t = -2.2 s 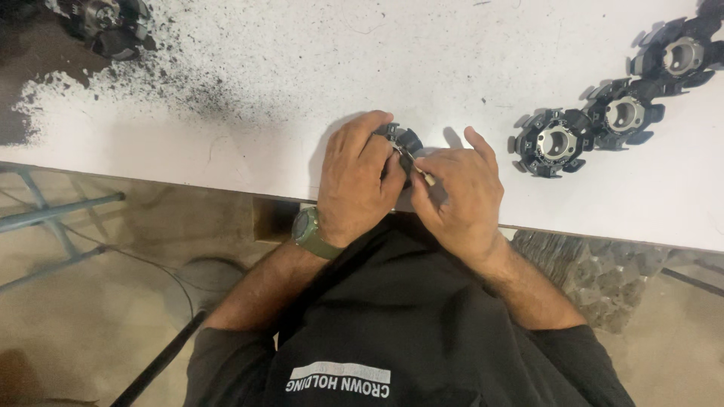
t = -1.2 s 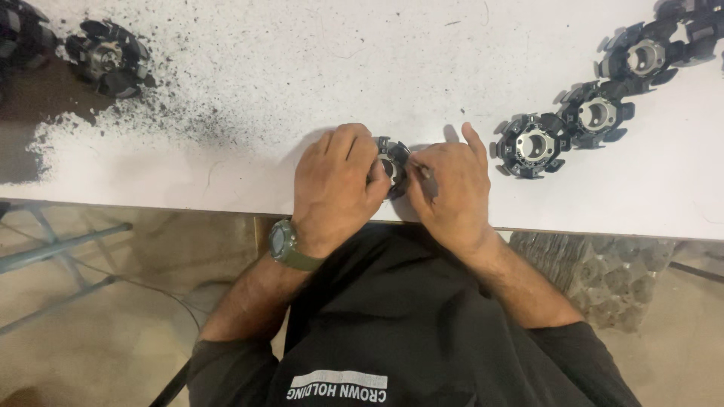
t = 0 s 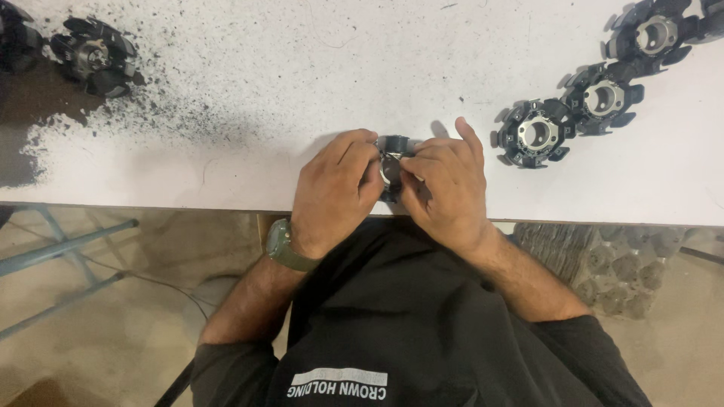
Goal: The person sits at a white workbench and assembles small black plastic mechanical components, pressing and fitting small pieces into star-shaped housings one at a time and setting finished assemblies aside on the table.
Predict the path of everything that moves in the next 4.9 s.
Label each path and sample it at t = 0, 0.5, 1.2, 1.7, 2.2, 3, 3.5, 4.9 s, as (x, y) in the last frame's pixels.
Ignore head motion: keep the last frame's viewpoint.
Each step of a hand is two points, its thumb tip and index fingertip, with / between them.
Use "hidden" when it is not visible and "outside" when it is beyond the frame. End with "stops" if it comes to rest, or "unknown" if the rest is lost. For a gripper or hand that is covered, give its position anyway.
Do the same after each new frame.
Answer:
small knife with tape-wrapped handle: (400, 159) (397, 157) (558, 124) (563, 125) (423, 172) (427, 172) (417, 167) (430, 158)
black star-shaped housing with metal hub: (390, 167) (389, 167) (527, 135) (543, 130) stops
black star-shaped housing with metal hub: (94, 55) (94, 55) (94, 55) (398, 165) (412, 157) (400, 156) (397, 161) (402, 164)
left hand: (375, 164)/(372, 154) (380, 171)/(377, 160) (217, 98)/(91, 19) (409, 194)/(395, 112) (398, 166)/(391, 152) (400, 160)/(393, 149) (396, 161)/(391, 149) (380, 154)/(383, 147)
right hand: (408, 172)/(407, 165) (409, 169)/(405, 162) (558, 137)/(566, 134) (563, 135)/(579, 129) (423, 174)/(428, 164) (423, 170)/(425, 161) (423, 172)/(421, 164) (422, 160)/(425, 147)

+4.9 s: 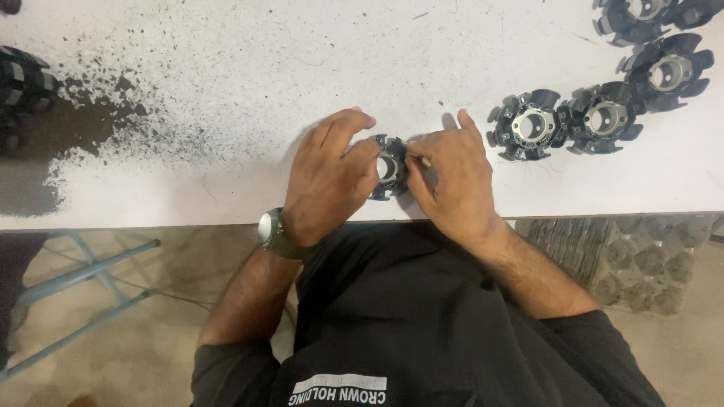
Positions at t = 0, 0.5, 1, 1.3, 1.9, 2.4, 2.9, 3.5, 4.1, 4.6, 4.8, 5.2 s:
small knife with tape-wrapped handle: (420, 159) (412, 171) (409, 168) (399, 164) (398, 162) (480, 131) (547, 93) (590, 81) (465, 185) (434, 193) (431, 196) (438, 195)
black star-shaped housing with metal hub: (382, 167) (391, 173) (391, 172) (390, 173) (391, 170) (444, 128) (549, 81) stops
black star-shaped housing with metal hub: hidden hidden hidden hidden hidden hidden hidden (257, 102) (405, 179) (402, 179) (403, 178) (408, 177)
left hand: (371, 160)/(372, 152) (379, 164)/(376, 152) (379, 163)/(374, 155) (374, 171)/(370, 163) (376, 170)/(372, 162) (280, 146)/(276, 144) unknown
right hand: (413, 162)/(413, 150) (410, 174)/(411, 167) (411, 173)/(410, 165) (409, 174)/(406, 167) (406, 172)/(403, 165) (468, 129)/(468, 123) (545, 98)/(552, 93) (592, 95)/(603, 85) (460, 190)/(475, 176) (429, 194)/(435, 184) (427, 195)/(431, 185) (431, 194)/(438, 185)

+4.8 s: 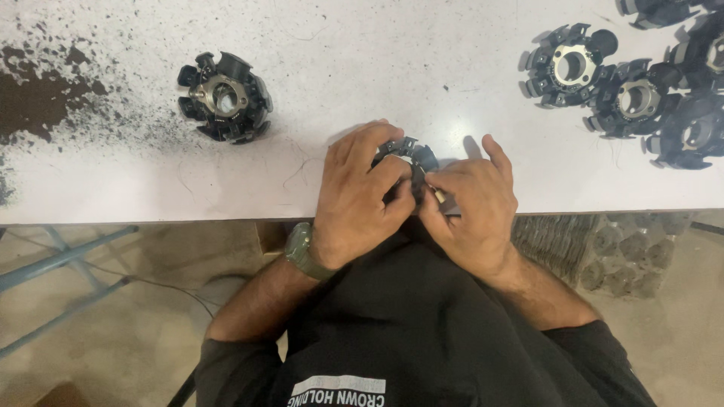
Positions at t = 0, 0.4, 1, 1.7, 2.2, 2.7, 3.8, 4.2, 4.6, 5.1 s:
small knife with tape-wrapped handle: (432, 189) (440, 189) (445, 191) (442, 170) (438, 173) (424, 186) (413, 168) (486, 137) (473, 164) (425, 179)
black star-shaped housing with metal hub: (403, 170) (408, 168) (402, 173) (402, 176) (402, 179) (408, 182) (407, 177) (493, 38) stops
black star-shaped housing with metal hub: (222, 96) (222, 96) (222, 96) (222, 96) (222, 96) (222, 96) (222, 96) (224, 89) (390, 168) (390, 165)
left hand: (404, 182)/(401, 173) (405, 171)/(403, 163) (387, 163)/(379, 155) (391, 174)/(392, 164) (394, 180)/(395, 166) (395, 170)/(394, 157) (386, 179)/(385, 167) (275, 106)/(176, 19) (417, 201)/(396, 126) (393, 174)/(386, 162)
right hand: (428, 188)/(434, 178) (432, 187)/(441, 177) (437, 188)/(445, 178) (433, 171)/(441, 163) (429, 172)/(436, 163) (425, 188)/(430, 183) (427, 176)/(423, 169) (485, 136)/(496, 130) (465, 171)/(486, 162) (422, 180)/(427, 171)

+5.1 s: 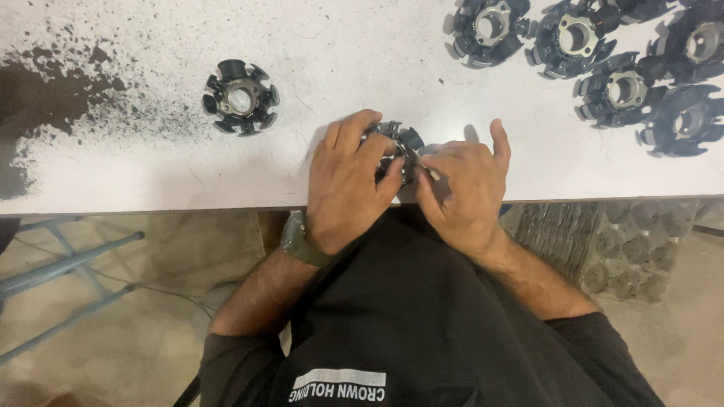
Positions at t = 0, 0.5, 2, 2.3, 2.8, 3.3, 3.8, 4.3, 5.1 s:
small knife with tape-wrapped handle: (425, 167) (424, 167) (428, 169) (422, 170) (415, 165) (434, 157) (426, 155) (424, 166) (400, 161)
left hand: (395, 163)/(388, 151) (400, 165)/(397, 154) (394, 158)/(385, 156) (392, 159)/(385, 153) (392, 159)/(386, 153) (387, 156)/(387, 129) (389, 144)/(387, 134) (389, 153)/(385, 141) (377, 166)/(371, 157)
right hand: (422, 169)/(427, 158) (421, 166)/(423, 159) (423, 168)/(427, 159) (419, 171)/(423, 162) (419, 168)/(416, 163) (431, 156)/(436, 148) (425, 156)/(430, 151) (420, 161)/(424, 155) (407, 169)/(409, 162)

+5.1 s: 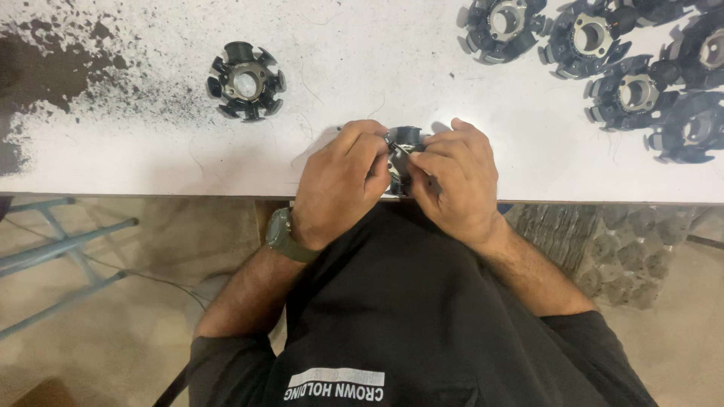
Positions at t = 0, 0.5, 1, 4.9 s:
small knife with tape-wrapped handle: (407, 155) (404, 151) (460, 113) (460, 113)
black star-shaped housing with metal hub: (586, 38) (586, 38) (587, 34) (564, 40)
black star-shaped housing with metal hub: (402, 161) (396, 158) (443, 119) (443, 119)
left hand: (383, 160)/(378, 150) (379, 157)/(379, 147) (392, 151)/(377, 122) unknown
right hand: (413, 164)/(416, 157) (413, 167)/(412, 153) (559, 50)/outside outside

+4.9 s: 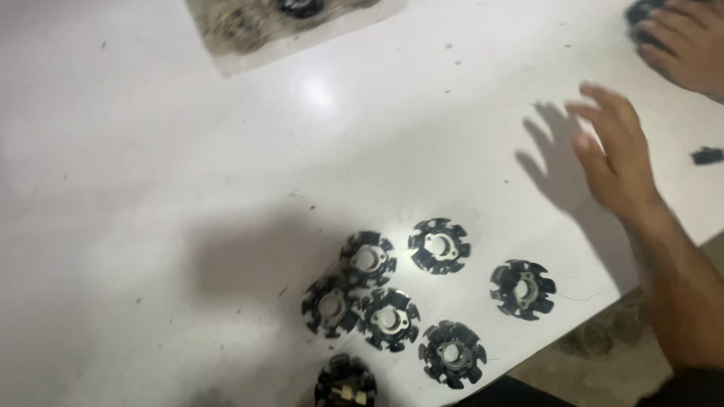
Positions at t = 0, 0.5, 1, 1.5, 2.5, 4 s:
small knife with tape-wrapped handle: (350, 395) (350, 395) (350, 395) (350, 395) (387, 327) outside
black star-shaped housing with metal hub: (452, 354) (458, 343) (454, 317) (465, 361) stops
black star-shaped housing with metal hub: (345, 386) (345, 386) (345, 386) (345, 386) (383, 337) (393, 339)
right hand: (568, 136)/(565, 104) (479, 384)/(452, 330) (466, 334)/(451, 313) (444, 356)/(444, 319) (387, 329)/(378, 325) outside

